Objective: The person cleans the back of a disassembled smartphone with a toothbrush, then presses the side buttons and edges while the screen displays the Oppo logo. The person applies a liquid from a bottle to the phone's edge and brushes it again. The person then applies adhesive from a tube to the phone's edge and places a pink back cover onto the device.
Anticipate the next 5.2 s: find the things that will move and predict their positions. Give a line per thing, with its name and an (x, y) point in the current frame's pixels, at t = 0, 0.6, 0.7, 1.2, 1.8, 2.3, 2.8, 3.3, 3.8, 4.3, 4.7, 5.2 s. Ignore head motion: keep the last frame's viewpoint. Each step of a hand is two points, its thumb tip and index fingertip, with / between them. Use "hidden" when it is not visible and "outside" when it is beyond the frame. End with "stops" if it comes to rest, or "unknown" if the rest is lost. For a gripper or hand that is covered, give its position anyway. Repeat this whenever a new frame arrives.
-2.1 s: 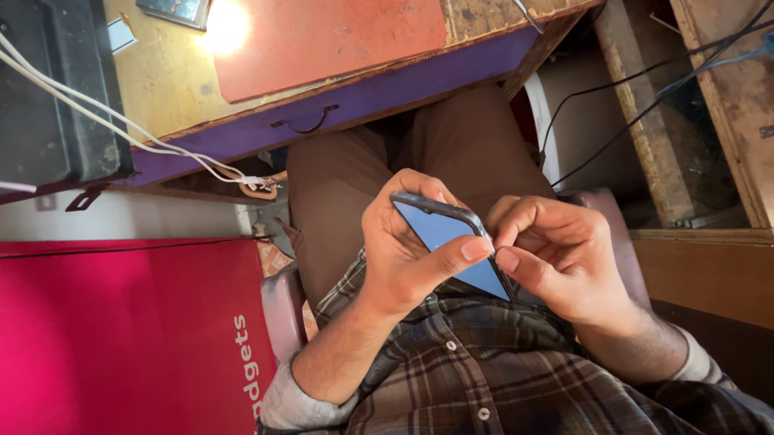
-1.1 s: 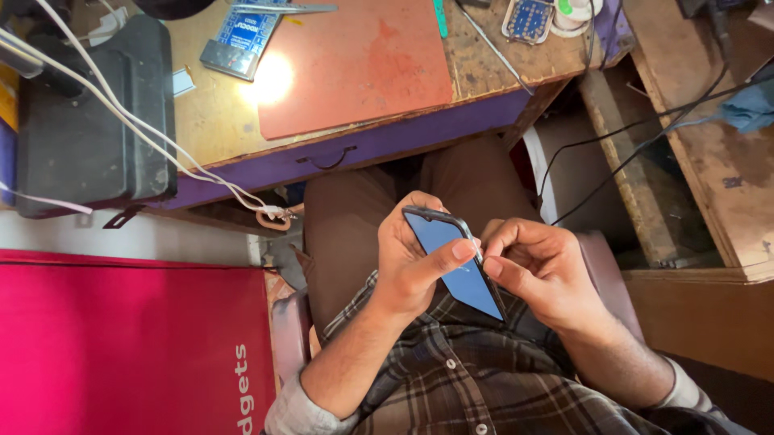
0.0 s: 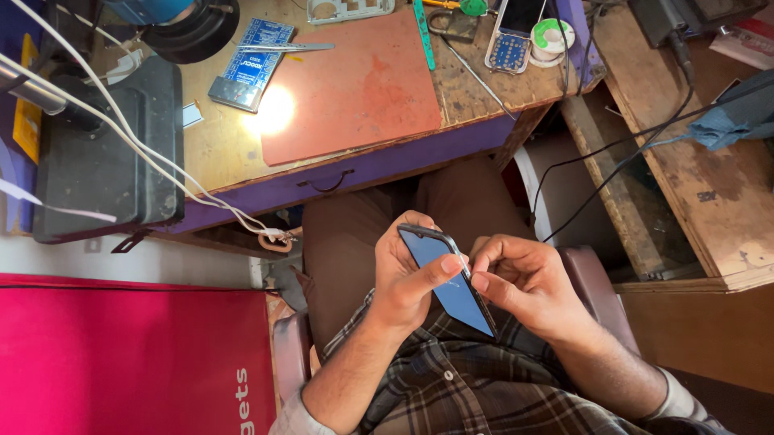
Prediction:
left hand: (452, 262)/(433, 228) (454, 263)/(433, 233) (453, 263)/(433, 233) (457, 266)/(430, 251) (466, 269)/(434, 250) (463, 264)/(430, 251) (460, 265)/(431, 246) (463, 265)/(429, 250) (459, 261)/(428, 250) (456, 261)/(438, 226) (456, 261)/(434, 238) (454, 261)/(432, 241)

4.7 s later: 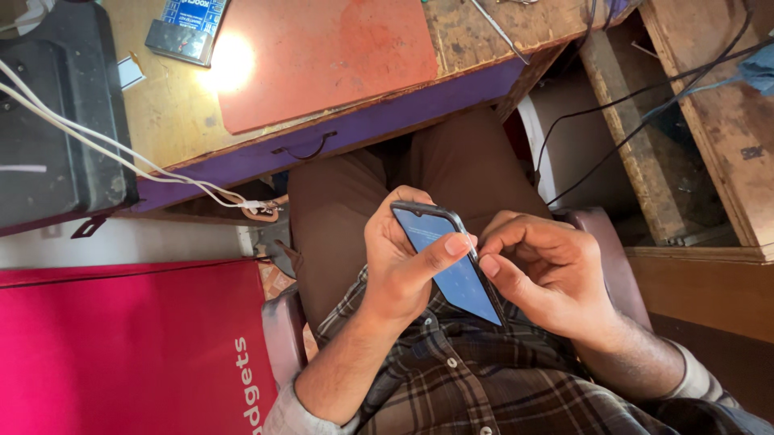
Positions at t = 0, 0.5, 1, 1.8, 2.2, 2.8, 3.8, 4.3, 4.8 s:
left hand: (459, 240)/(433, 212) (457, 241)/(430, 217) (459, 240)/(431, 215) (467, 246)/(441, 214) (470, 247)/(439, 221) (470, 250)/(440, 225) stops
right hand: (489, 262)/(485, 260) (488, 264)/(484, 261) (489, 263)/(484, 261) (496, 265)/(496, 268) (497, 268)/(497, 271) (500, 270)/(500, 274) stops

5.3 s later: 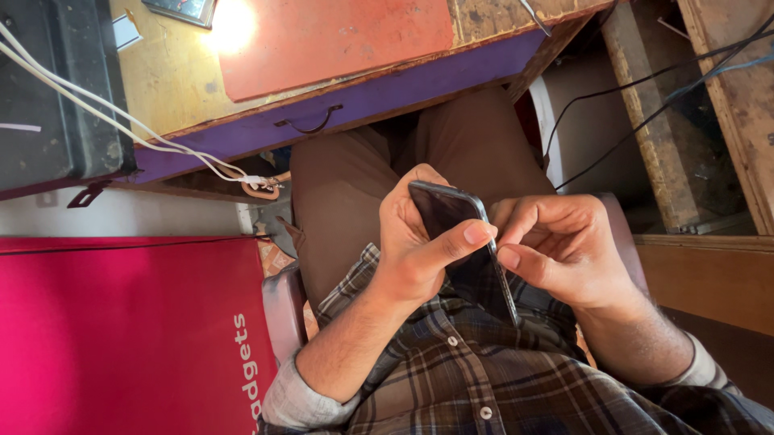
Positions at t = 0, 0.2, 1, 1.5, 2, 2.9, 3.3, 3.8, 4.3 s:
right hand: (505, 254)/(511, 260) (505, 254)/(510, 259) (506, 253)/(512, 259) (507, 252)/(513, 257) (506, 254)/(514, 260) (508, 253)/(513, 259) (511, 250)/(510, 254) (509, 246)/(508, 241) (506, 237)/(500, 238)

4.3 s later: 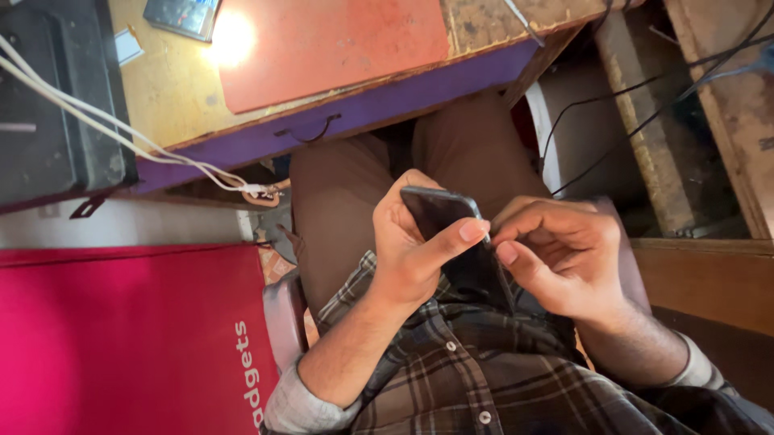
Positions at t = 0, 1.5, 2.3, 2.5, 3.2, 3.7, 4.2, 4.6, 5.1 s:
right hand: (504, 243)/(498, 245) outside outside unknown

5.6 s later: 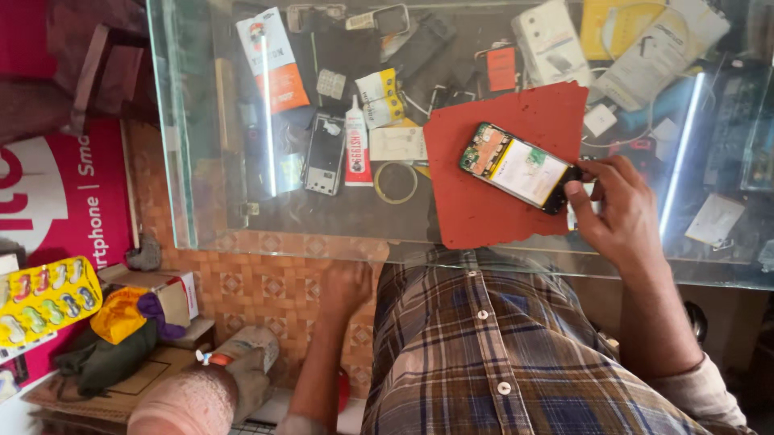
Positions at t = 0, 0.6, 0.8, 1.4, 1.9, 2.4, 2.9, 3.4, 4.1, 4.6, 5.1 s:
red and white adhesive tube: (357, 145) (356, 138) (356, 143) (328, 346) (466, 279) (505, 263) (500, 269) (492, 245) (530, 225) (611, 212) (613, 221)
left hand: (374, 255)/(365, 254) (374, 156)/(347, 145) (366, 154)/(343, 144) (356, 334)/(340, 320) (397, 298)/(386, 256) (413, 260)/(435, 240) (408, 267)/(419, 259) (423, 241)/(423, 227) (389, 175)/(378, 179) (454, 194)/(453, 148) (443, 171)/(444, 117)
right hand: (571, 186)/(579, 165) (553, 205)/(584, 160) (560, 206)/(588, 162) (469, 311)/(465, 270) (505, 292)/(495, 270) (531, 278)/(506, 247) (543, 291)/(507, 263) (537, 275)/(503, 242) (561, 255)/(537, 224) (627, 239)/(626, 202) (636, 246)/(635, 214)

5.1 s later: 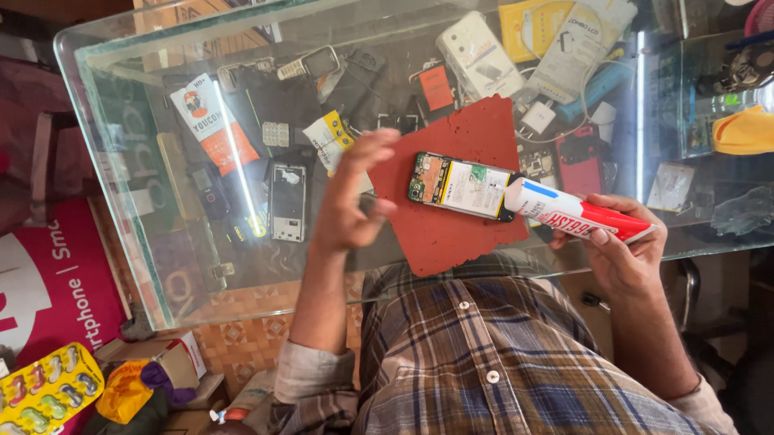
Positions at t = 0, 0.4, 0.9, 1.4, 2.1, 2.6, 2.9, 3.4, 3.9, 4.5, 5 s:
smartphone with its back cover removed: (463, 186) (463, 186) (463, 186) (463, 186) (462, 190) (481, 173) stops
red and white adhesive tube: (573, 213) (580, 210) (560, 216) (552, 213) (570, 214) (552, 236) (538, 239) (536, 236) (530, 234) (533, 232) (593, 228)
left hand: (397, 204)/(388, 152) (335, 255)/(340, 243) (359, 161)/(353, 145) (350, 164)/(337, 142) (424, 216)/(443, 179) (450, 191)/(444, 178) stops
right hand: (599, 232)/(593, 200) (607, 230)/(600, 199) (583, 232)/(574, 200) (577, 229)/(568, 196) (606, 232)/(591, 197) (558, 255)/(574, 221) (538, 259)/(555, 226) (533, 255)/(552, 225) (531, 253)/(546, 225) (531, 251)/(546, 222) (593, 245)/(617, 212)

